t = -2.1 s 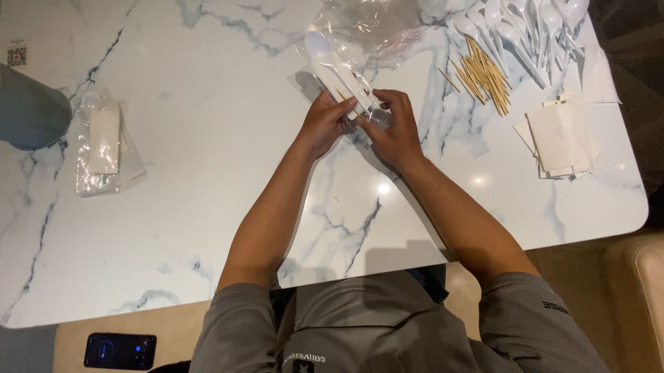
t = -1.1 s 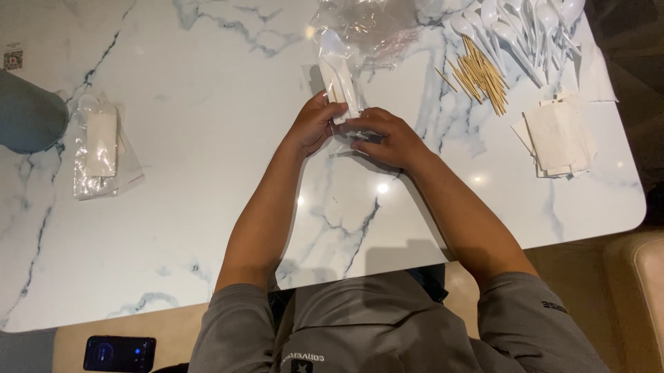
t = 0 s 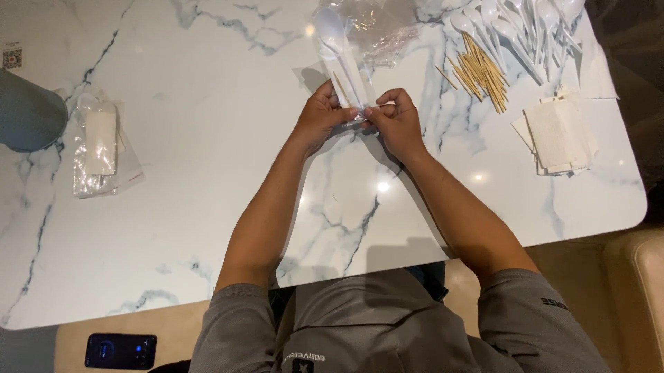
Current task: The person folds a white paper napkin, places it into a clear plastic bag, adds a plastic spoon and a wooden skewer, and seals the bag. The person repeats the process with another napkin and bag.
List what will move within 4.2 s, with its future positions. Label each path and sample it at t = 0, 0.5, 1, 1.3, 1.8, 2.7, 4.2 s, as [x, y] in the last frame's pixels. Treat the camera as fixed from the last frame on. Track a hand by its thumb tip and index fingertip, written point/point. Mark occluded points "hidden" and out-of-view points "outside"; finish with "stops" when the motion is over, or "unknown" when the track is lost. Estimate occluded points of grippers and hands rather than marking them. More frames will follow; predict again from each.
clear plastic bag with napkin, spoon and skewer: [341, 62] [355, 54] [354, 57] [351, 59] [355, 60] [356, 63] [372, 59]
left hand: [359, 112]/[351, 78] [368, 114]/[365, 97] [364, 116]/[360, 99] [361, 117]/[358, 105] [361, 118]/[361, 105] [362, 115]/[359, 103] [363, 102]/[365, 107]
right hand: [368, 111]/[377, 101] [368, 106]/[367, 106] [370, 106]/[367, 106] [369, 107]/[365, 107] [365, 112]/[363, 113] [367, 108]/[363, 110] [374, 105]/[368, 107]

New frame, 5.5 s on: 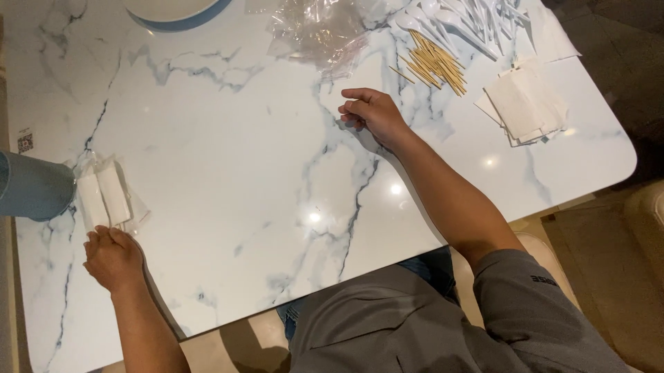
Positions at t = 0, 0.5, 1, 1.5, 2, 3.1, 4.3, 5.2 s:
white paper napkin: [523, 102] [523, 102] [522, 86] [527, 81] [543, 62] [304, 119] [311, 113] [307, 113]
left hand: [110, 233]/[102, 227] [104, 222]/[78, 219] [255, 146]/[254, 136] [292, 133]/[295, 124] [289, 131]/[292, 122] [308, 118]/[331, 129] [305, 113]/[314, 117] [308, 117]/[304, 118]
right hand: [348, 105]/[343, 95] [505, 90]/[523, 71] [518, 108]/[527, 101] [519, 98]/[519, 104] [559, 78]/[563, 80] [319, 133]/[320, 130] [336, 118]/[340, 104] [334, 114]/[336, 112]

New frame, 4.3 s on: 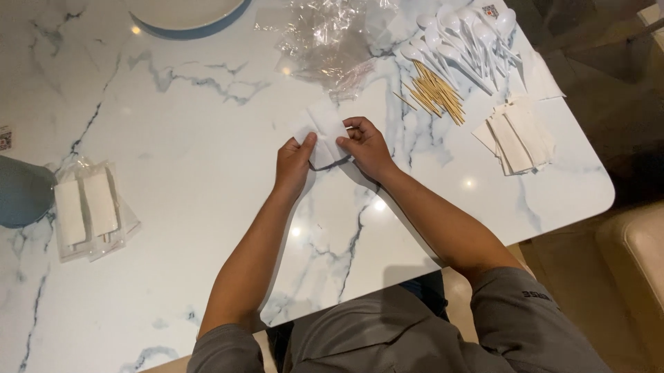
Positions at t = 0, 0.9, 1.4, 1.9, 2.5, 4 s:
white paper napkin: [323, 135] [318, 135] [317, 134] [322, 137] [318, 139] [350, 169]
left hand: [311, 133]/[319, 137] [315, 137]/[309, 137] [321, 139]/[310, 139] [313, 139]/[317, 147] [318, 141]/[314, 142] [328, 165]/[338, 175]
right hand: [339, 139]/[344, 125] [339, 135]/[341, 133] [339, 137]/[342, 133] [345, 132]/[346, 126] [347, 141]/[334, 130] [349, 129]/[361, 112]

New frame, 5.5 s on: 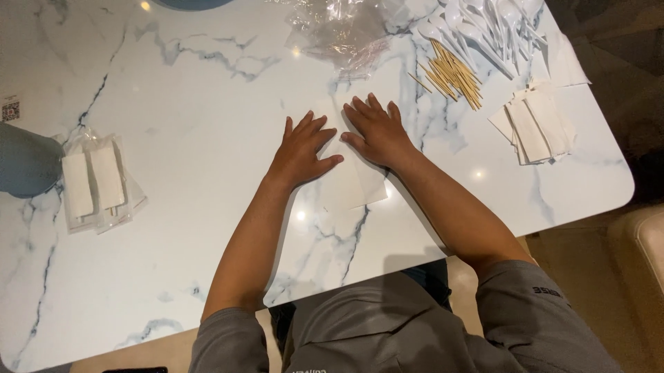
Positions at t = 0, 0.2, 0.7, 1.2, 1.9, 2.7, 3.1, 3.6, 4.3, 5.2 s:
white paper napkin: [345, 155] [344, 153] [345, 146] [345, 146] [345, 146] [345, 146] [345, 146] [334, 139] [330, 148] [330, 148]
right hand: [345, 134]/[347, 110] [341, 148]/[336, 127] [347, 152]/[343, 129] [358, 172]/[352, 124] [331, 115]/[334, 91] [332, 128]/[332, 110] [338, 116]/[349, 90] [350, 140]/[353, 140] [368, 145]/[363, 121] [349, 157]/[346, 135]

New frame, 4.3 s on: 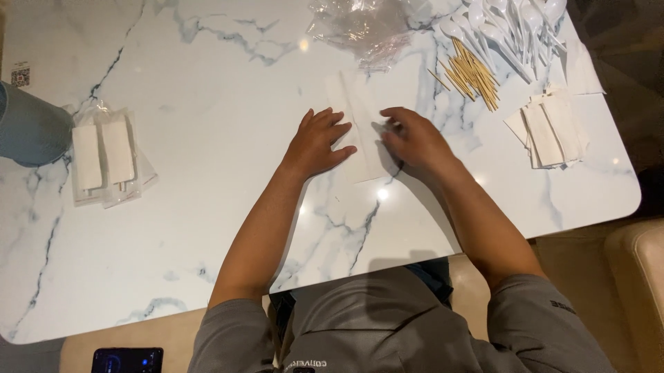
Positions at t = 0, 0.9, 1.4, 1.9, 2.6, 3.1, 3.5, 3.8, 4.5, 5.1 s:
left hand: [353, 151]/[350, 127] [348, 151]/[345, 125] [357, 157]/[356, 133] [355, 157]/[354, 133] [366, 178]/[366, 159] [358, 169]/[356, 148] [359, 170]/[356, 150] [357, 171]/[354, 154] [358, 169]/[354, 147] [358, 169]/[350, 141]
right hand: [386, 137]/[382, 113] [365, 149]/[362, 127] [347, 117]/[345, 103] [356, 150]/[356, 113] [330, 112]/[334, 90] [368, 163]/[369, 133] [347, 134]/[343, 119] [331, 93]/[335, 73] [358, 141]/[350, 122] [356, 148]/[357, 114]

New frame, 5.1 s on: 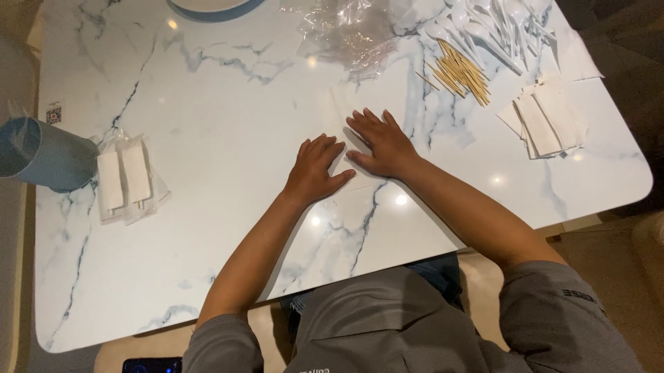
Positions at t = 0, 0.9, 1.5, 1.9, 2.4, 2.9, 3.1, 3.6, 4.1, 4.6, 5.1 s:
right hand: [349, 154]/[347, 121] [338, 127]/[340, 102] [329, 113]/[331, 90] [355, 165]/[356, 131] [328, 126]/[328, 110] [362, 161]/[362, 132] [364, 153]/[364, 127] [324, 108]/[325, 89] [364, 136]/[364, 114] [346, 96]/[347, 93] [348, 107]/[344, 87]

